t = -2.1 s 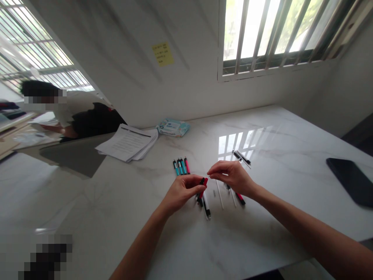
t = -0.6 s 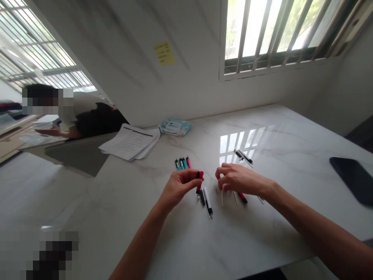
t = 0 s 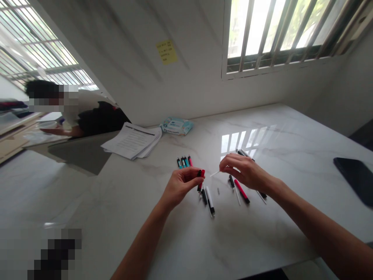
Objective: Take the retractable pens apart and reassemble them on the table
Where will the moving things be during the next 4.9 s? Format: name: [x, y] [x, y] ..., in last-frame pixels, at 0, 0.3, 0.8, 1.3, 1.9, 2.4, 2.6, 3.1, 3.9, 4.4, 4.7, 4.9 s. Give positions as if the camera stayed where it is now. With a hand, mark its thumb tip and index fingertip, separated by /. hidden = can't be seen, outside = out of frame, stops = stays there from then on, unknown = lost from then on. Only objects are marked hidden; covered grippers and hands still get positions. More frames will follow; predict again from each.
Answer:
red pen barrel: [201, 180] [206, 177] [209, 179] [199, 176] [199, 175] [201, 175] [201, 175] [203, 175] [206, 177] [211, 179] [207, 176] [198, 170]
white ink refill: [215, 173] [226, 162] [221, 164] [188, 167] [200, 156] [207, 161] [207, 162] [213, 168] [215, 170] [223, 170] [215, 168] [208, 163]
small metal spring: [219, 191] [219, 191] [219, 191] hidden hidden hidden [218, 172] [224, 162] [220, 166] hidden hidden hidden
black pen grip section: [199, 174] [203, 176] [206, 178] [202, 174] [196, 169] [199, 172] [199, 172] [201, 175] [203, 176] [210, 179] [227, 159] [233, 150]
left hand: [206, 180]/[205, 175] [209, 181]/[208, 176] [212, 183]/[212, 179] [199, 178]/[196, 174] [202, 174]/[200, 170] [205, 177]/[203, 172] [205, 178]/[204, 172] [206, 178]/[207, 175] [208, 180]/[209, 177] [216, 183]/[213, 167] [210, 178]/[207, 171] [201, 174]/[200, 172]
right hand: [223, 169]/[221, 174] [224, 162]/[219, 154] [219, 167]/[217, 175] [219, 193]/[215, 193] [222, 187]/[218, 189] [214, 190]/[218, 193] [220, 172]/[218, 174] [226, 160]/[229, 157] [221, 170]/[220, 165] [213, 182]/[212, 178] [232, 160]/[231, 155] [238, 148]/[232, 144]

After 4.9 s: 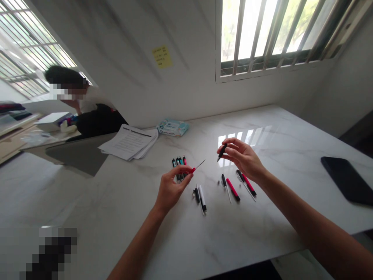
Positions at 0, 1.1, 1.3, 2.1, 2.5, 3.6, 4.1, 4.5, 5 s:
red pen barrel: [191, 171] [189, 174] [192, 176] [193, 179] [194, 179] [191, 179] [194, 180] stops
white ink refill: [200, 164] [202, 170] [202, 173] hidden hidden hidden hidden hidden hidden
black pen grip section: [222, 152] [215, 165] [211, 169] [209, 172] [207, 174] stops
left hand: [193, 175]/[193, 173] [191, 176]/[193, 174] [194, 178]/[196, 175] [197, 180]/[198, 179] [197, 180]/[199, 179] [196, 180]/[198, 177] [198, 181]/[200, 174] [199, 181]/[202, 178] [198, 181]/[202, 178]
right hand: [226, 150]/[221, 145] [216, 168]/[209, 167] [213, 172]/[206, 170] [209, 176]/[206, 175] [207, 175]/[205, 174] [210, 177]/[207, 171] [209, 176]/[211, 177] [207, 175]/[214, 181] [207, 179]/[210, 178]

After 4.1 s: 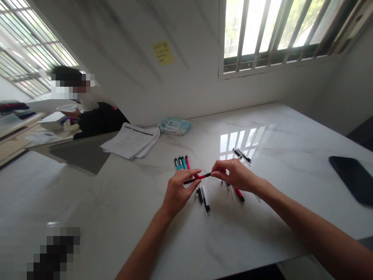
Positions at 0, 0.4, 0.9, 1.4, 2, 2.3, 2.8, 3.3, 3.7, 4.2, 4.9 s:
red pen barrel: [197, 179] [198, 179] [197, 179] [198, 179] [191, 182] [194, 179] [190, 183] [199, 165] [188, 167] [186, 171] [185, 167]
black pen grip section: [209, 174] [209, 176] [209, 174] [210, 175] [205, 181] [205, 179] [208, 179] [211, 168] [203, 173] [192, 178] [192, 178]
left hand: [201, 180]/[203, 173] [202, 181]/[205, 177] [201, 180]/[205, 177] [201, 180]/[204, 178] [198, 181]/[200, 171] [187, 174]/[187, 165] [175, 168]/[175, 162] [178, 174]/[178, 167] [179, 174]/[180, 168] [178, 174]/[180, 166] [179, 172]/[180, 164]
right hand: [212, 175]/[214, 176] [211, 174]/[217, 180] [210, 178]/[213, 177] [212, 179]/[212, 177] [207, 183]/[214, 188] [207, 180]/[206, 184] [210, 181]/[203, 181] [210, 169]/[206, 164] [196, 174]/[194, 166] [196, 175]/[193, 167] [202, 208]/[188, 180]

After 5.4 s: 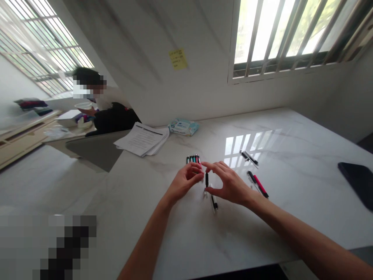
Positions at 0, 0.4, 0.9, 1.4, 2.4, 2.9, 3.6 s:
black pen grip section: [207, 180] [194, 170] [194, 169] [200, 173] stops
silver pen tip cone: [205, 191] [205, 191] [206, 178] [207, 172] [208, 174] stops
left hand: [204, 175]/[202, 169] [201, 171]/[197, 168] [199, 169]/[198, 167] [205, 175]/[203, 173] [206, 176]/[205, 174] stops
right hand: [207, 189]/[201, 164] [206, 185]/[200, 179] [208, 178]/[205, 179] [210, 172]/[207, 170] [210, 171]/[210, 178] [209, 173]/[211, 179] [208, 176]/[207, 178]

